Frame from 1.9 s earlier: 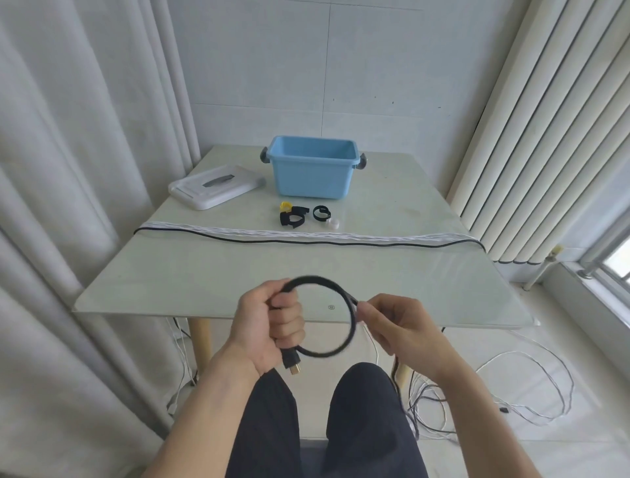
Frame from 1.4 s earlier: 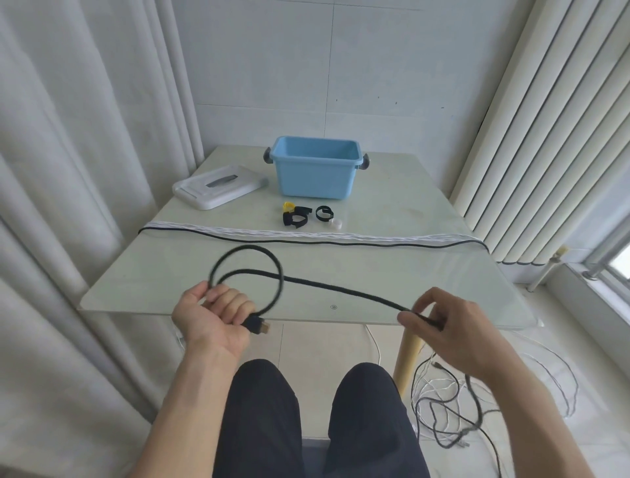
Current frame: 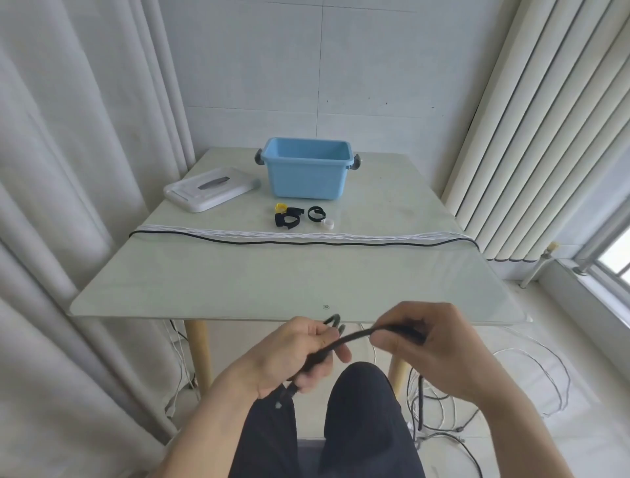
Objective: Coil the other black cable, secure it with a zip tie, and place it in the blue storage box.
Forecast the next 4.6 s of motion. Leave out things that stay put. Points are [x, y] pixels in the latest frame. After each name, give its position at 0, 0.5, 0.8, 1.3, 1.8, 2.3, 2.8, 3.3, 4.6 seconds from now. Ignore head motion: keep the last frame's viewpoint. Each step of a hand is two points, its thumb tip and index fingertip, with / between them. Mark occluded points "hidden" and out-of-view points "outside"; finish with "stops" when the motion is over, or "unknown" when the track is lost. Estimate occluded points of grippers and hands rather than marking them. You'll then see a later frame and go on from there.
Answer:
black HDMI cable: [325, 351] [328, 352] [330, 349] [328, 341] [329, 343] [321, 324] [327, 330] [272, 294] [327, 361]
left hand: [340, 331]/[345, 362] [325, 310]/[312, 337] [314, 299]/[314, 330] [305, 300]/[312, 326] [305, 294]/[311, 330] [286, 288]/[289, 321] [303, 302]/[308, 318] [232, 277]/[231, 301] [346, 325]/[350, 361]
right hand: [370, 339]/[375, 338] [349, 311]/[346, 324] [353, 296]/[372, 335] [356, 300]/[337, 321] [368, 286]/[349, 298] [367, 294]/[342, 307] [355, 291]/[348, 320] [353, 325]/[355, 334] [353, 324]/[357, 358]

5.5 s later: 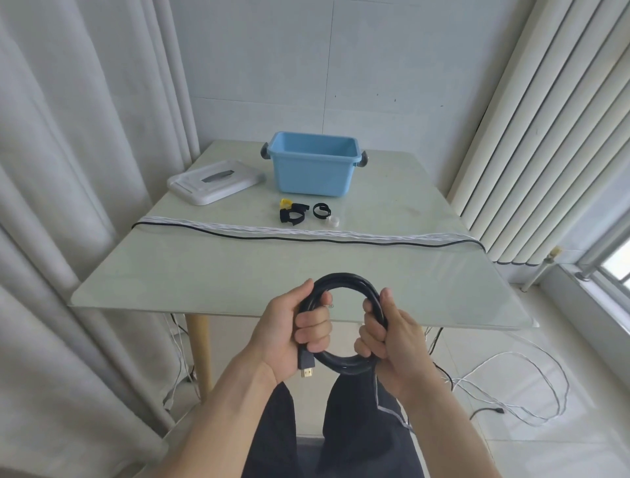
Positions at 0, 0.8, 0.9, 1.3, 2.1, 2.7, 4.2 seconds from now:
black HDMI cable: [340, 323] [321, 315] [317, 315] [329, 303] [216, 273] [238, 262] [342, 333]
left hand: [314, 280]/[328, 304] [285, 282]/[289, 305] [279, 288]/[286, 308] [292, 282]/[304, 298] [170, 291]/[186, 293] [246, 250]/[252, 256] [314, 290]/[305, 324]
right hand: [384, 286]/[360, 311] [362, 290]/[341, 287] [354, 296]/[336, 285] [369, 286]/[355, 278] [373, 357]/[377, 362] [358, 361]/[381, 386] [384, 301]/[361, 314]

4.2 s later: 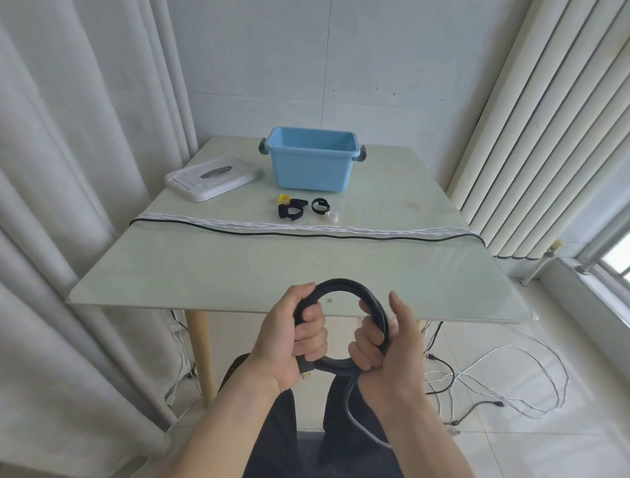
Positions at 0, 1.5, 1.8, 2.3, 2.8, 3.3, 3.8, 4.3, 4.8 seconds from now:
black HDMI cable: [341, 327] [329, 324] [339, 355] [339, 319] [329, 315] [296, 286] [266, 277] [322, 277] [332, 280]
left hand: [312, 284]/[304, 319] [346, 311]/[341, 337] [341, 312]/[336, 348] [301, 282]/[313, 313] [286, 294]/[301, 318] [245, 272]/[266, 287] [259, 256]/[275, 271] [353, 270]/[345, 289] [364, 277]/[354, 294]
right hand: [383, 295]/[359, 308] [339, 335]/[342, 326] [363, 317]/[353, 311] [381, 293]/[344, 293] [366, 281]/[351, 315] [349, 297]/[334, 304] [334, 343]/[341, 360] [346, 330]/[391, 337] [335, 337]/[378, 335]

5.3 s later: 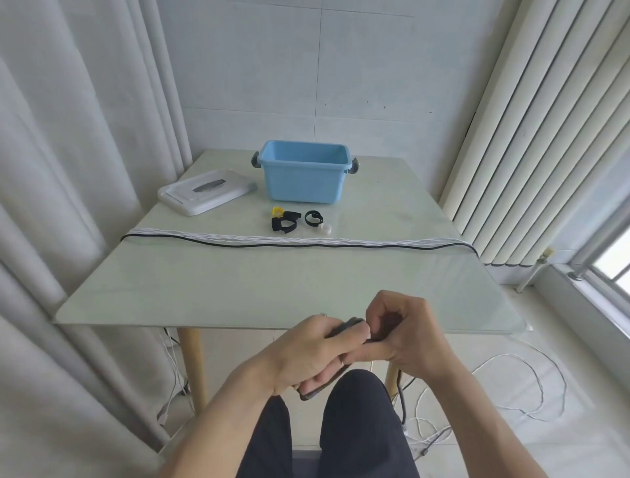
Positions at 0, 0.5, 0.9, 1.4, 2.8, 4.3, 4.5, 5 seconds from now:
black HDMI cable: [336, 355] [306, 305] [334, 369] [309, 283] [336, 358] [233, 288] [242, 289] [288, 298]
left hand: [370, 326]/[341, 358] [326, 299]/[316, 303] [354, 327]/[349, 365] [267, 246]/[292, 270] [334, 298]/[322, 337] [187, 250]/[197, 271] [201, 249]/[207, 270] [323, 278]/[323, 296]
right hand: [344, 359]/[379, 333] [471, 292]/[484, 308] [496, 285]/[490, 311] [471, 322]/[482, 340] [438, 347]/[468, 364] [348, 365]/[332, 362] [336, 370]/[335, 387] [341, 367]/[337, 381]

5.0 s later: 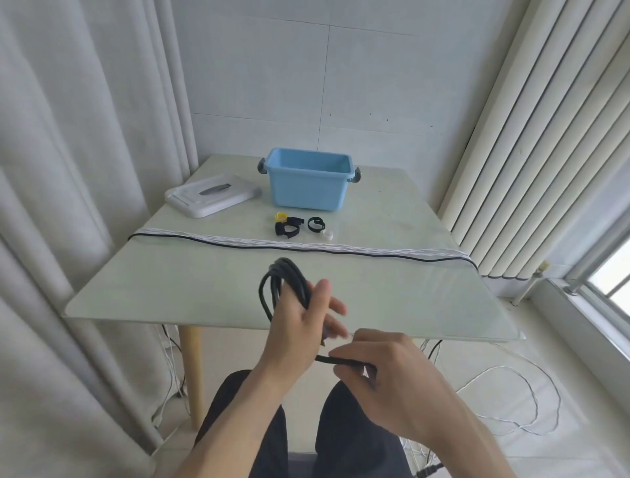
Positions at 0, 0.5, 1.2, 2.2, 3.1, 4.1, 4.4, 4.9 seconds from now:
black HDMI cable: [292, 298] [326, 385] [271, 301] [324, 345] [351, 355] [250, 189] [242, 181] [262, 180]
left hand: [326, 280]/[325, 297] [370, 348]/[338, 391] [228, 261]/[247, 286] [345, 303]/[340, 341] [362, 311]/[362, 337] [227, 176]/[245, 200] [234, 178]/[251, 202] [269, 182]/[267, 204]
right hand: [341, 365]/[338, 378] [352, 369]/[385, 340] [368, 329]/[361, 340] [329, 389]/[345, 359] [345, 319]/[347, 311] [314, 224]/[316, 218] [309, 223]/[314, 212] [300, 206]/[307, 215]

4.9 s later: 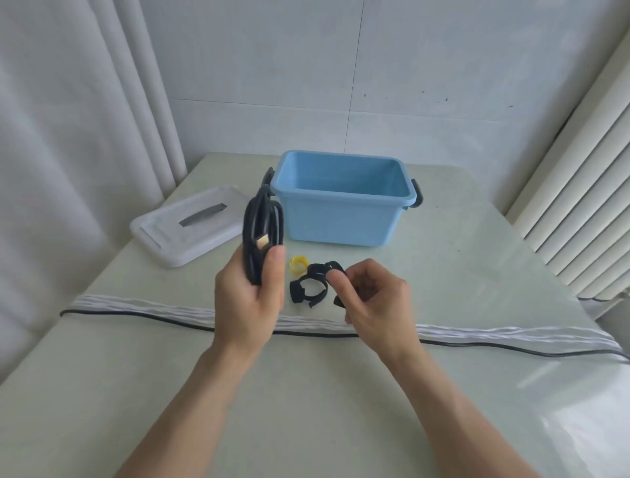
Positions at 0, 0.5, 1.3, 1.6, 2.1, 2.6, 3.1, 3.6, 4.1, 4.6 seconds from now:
black HDMI cable: [263, 239] [329, 256] [324, 267] [341, 276] [355, 276] [361, 285] [355, 287] [345, 260] [349, 267] [355, 266]
black cable tie strap: [342, 283] [372, 271] [363, 266] [372, 272] [394, 290] [405, 303] [401, 298] [385, 290] [390, 287] [389, 285]
left hand: [275, 247]/[273, 280] [312, 237]/[318, 289] [342, 261]/[336, 290] [353, 269]/[344, 302] [376, 274]/[365, 299] [379, 280]/[369, 302] [369, 289]/[368, 299] [359, 264]/[361, 285] [368, 275]/[359, 291] [379, 276]/[378, 275]
right hand: [331, 272]/[343, 286] [389, 249]/[369, 271] [366, 266]/[352, 266] [383, 270]/[367, 278] [377, 275]/[383, 279] [380, 303]/[382, 294] [383, 280]/[384, 291] [359, 296]/[374, 296] [369, 288]/[374, 291] [358, 285]/[371, 295]

